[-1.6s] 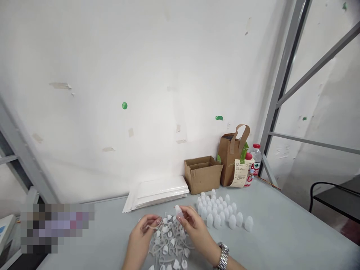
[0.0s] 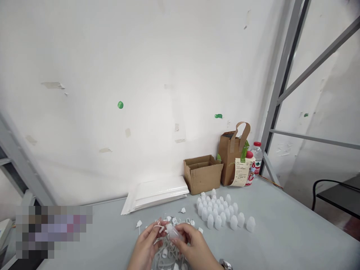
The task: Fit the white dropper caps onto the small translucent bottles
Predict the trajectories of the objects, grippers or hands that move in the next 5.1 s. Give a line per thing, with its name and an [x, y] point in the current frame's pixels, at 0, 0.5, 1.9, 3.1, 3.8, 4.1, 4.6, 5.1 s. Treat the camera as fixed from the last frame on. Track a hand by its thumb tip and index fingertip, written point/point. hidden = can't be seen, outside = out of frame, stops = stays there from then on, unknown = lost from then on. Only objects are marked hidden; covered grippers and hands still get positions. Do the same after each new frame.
thin translucent cap tether: [160, 227] [160, 230] hidden [167, 224] [166, 228] [166, 226] [173, 229] [174, 228]
left hand: [162, 223]/[165, 223] [165, 226]/[169, 224] [161, 250]/[163, 247] [166, 227]/[169, 225] [166, 226]/[168, 226] [166, 225]/[170, 226] [168, 227]/[169, 227] [168, 228]/[170, 226]
right hand: [172, 240]/[172, 235] [170, 247]/[168, 239] [175, 235]/[175, 230] [174, 242]/[172, 235] [174, 248]/[170, 239] [175, 243]/[172, 237] [175, 243]/[171, 236] [175, 239]/[171, 233]

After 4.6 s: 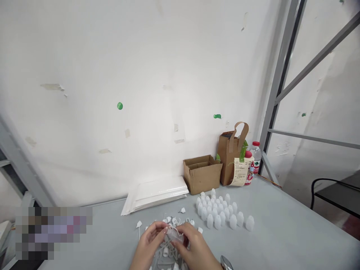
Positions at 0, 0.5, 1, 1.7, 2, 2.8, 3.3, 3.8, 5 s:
thin translucent cap tether: [173, 229] [174, 228] [171, 224] [164, 226] [165, 230] hidden hidden hidden hidden
left hand: [167, 227]/[168, 227] [168, 228]/[170, 226] [167, 229]/[171, 226] [168, 232]/[173, 227] [166, 232]/[173, 229] [165, 230]/[172, 225] [167, 231]/[171, 226] [166, 229]/[173, 220] [168, 231]/[177, 227]
right hand: [175, 243]/[171, 236] [175, 239]/[171, 233] [174, 240]/[173, 235] [168, 242]/[173, 239] [168, 244]/[172, 244] [175, 236]/[169, 240] [173, 241]/[171, 242] [169, 243]/[171, 236] [167, 247]/[172, 244]

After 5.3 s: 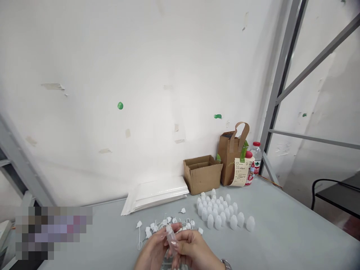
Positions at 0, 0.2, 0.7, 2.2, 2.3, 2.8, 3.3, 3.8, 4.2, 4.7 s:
small translucent bottle: [172, 239] [171, 240] [171, 244] [174, 237] [174, 237] [177, 225] [175, 231] [176, 224] [173, 233] [176, 235]
white dropper cap: [139, 224] [139, 224] [139, 224] [139, 224] [139, 224] [139, 223] [139, 223] [166, 229] stops
left hand: [165, 231]/[177, 227] [165, 232]/[176, 229] [167, 234]/[174, 230] [172, 231]/[178, 225] [172, 230]/[179, 225] [150, 220]/[152, 214] [141, 221]/[140, 222] [170, 230]/[169, 230] [166, 227]/[167, 227] [168, 231]/[168, 222]
right hand: [173, 244]/[169, 247] [174, 243]/[169, 249] [174, 248]/[170, 257] [168, 247]/[180, 240] [169, 248]/[179, 239] [176, 236]/[181, 233] [172, 243]/[178, 237] [179, 225]/[176, 229] [173, 234]/[175, 238] [178, 241]/[175, 234]

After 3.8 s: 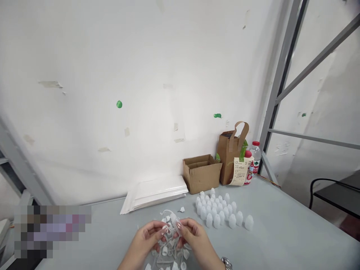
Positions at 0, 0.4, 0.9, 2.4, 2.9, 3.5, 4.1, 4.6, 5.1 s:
small translucent bottle: [175, 223] [172, 232] [175, 233] [173, 236] [173, 234] [171, 234] [171, 234] [172, 233] [171, 238]
white dropper cap: [165, 227] [163, 227] [164, 227] [165, 230] [165, 225] [164, 228] [162, 228] [164, 233] [161, 237]
left hand: [169, 229]/[169, 228] [165, 226]/[166, 225] [167, 229]/[167, 220] [165, 227]/[165, 223] [164, 224]/[164, 218] [165, 225]/[164, 220] [165, 226]/[161, 221] [168, 231]/[170, 231] [164, 225]/[164, 228]
right hand: [178, 224]/[175, 228] [172, 232]/[174, 236] [177, 240]/[174, 233] [176, 241]/[171, 233] [170, 241]/[175, 233] [174, 230]/[177, 239] [177, 226]/[175, 246] [171, 233]/[176, 237] [178, 243]/[175, 239]

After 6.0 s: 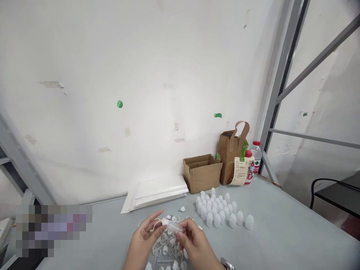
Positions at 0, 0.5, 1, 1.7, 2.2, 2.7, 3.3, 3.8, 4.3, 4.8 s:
small translucent bottle: [175, 228] [173, 229] [176, 223] [171, 232] [172, 233] [172, 235] [172, 231] [171, 233] [117, 222] [118, 221]
white dropper cap: [165, 222] [165, 224] [168, 218] [163, 227] [163, 228] [163, 229] [164, 226] [163, 226] [118, 217] [118, 217]
thin translucent cap tether: [156, 222] [158, 222] [161, 215] [159, 218] [158, 219] [161, 220] [160, 216] [161, 216] [119, 210] [120, 210]
left hand: [164, 225]/[164, 213] [156, 219]/[158, 208] [155, 219]/[152, 210] [155, 223]/[157, 217] [155, 222]/[157, 217] [159, 221]/[159, 217] [155, 220]/[156, 215] [167, 225]/[167, 221] [120, 216]/[120, 219] [125, 212]/[118, 211]
right hand: [175, 231]/[176, 235] [173, 231]/[176, 236] [176, 226]/[179, 230] [172, 236]/[177, 240] [172, 238]/[177, 241] [173, 242]/[180, 244] [174, 237]/[177, 240] [171, 236]/[173, 241] [178, 226]/[175, 228] [202, 202]/[206, 205]

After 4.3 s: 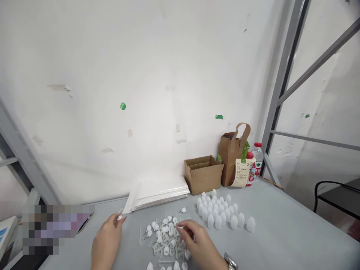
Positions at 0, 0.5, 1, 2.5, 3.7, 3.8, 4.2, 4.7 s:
small translucent bottle: [205, 214] [205, 214] [205, 214] [183, 230] [182, 227] [182, 227] [180, 229] [179, 232]
thin translucent cap tether: hidden hidden hidden [151, 228] [158, 224] [159, 224] [161, 224] [162, 226]
left hand: [122, 215]/[122, 218] [127, 212]/[120, 210] [163, 232]/[161, 230] [157, 226]/[153, 229] [160, 228]/[159, 221] [161, 227]/[159, 221] [162, 226]/[159, 221] [163, 224]/[161, 221]
right hand: [179, 227]/[176, 228] [204, 203]/[207, 206] [206, 207]/[206, 210] [182, 235]/[180, 232] [182, 232]/[179, 226] [181, 233]/[179, 226] [182, 236]/[176, 226] [180, 239]/[175, 228]

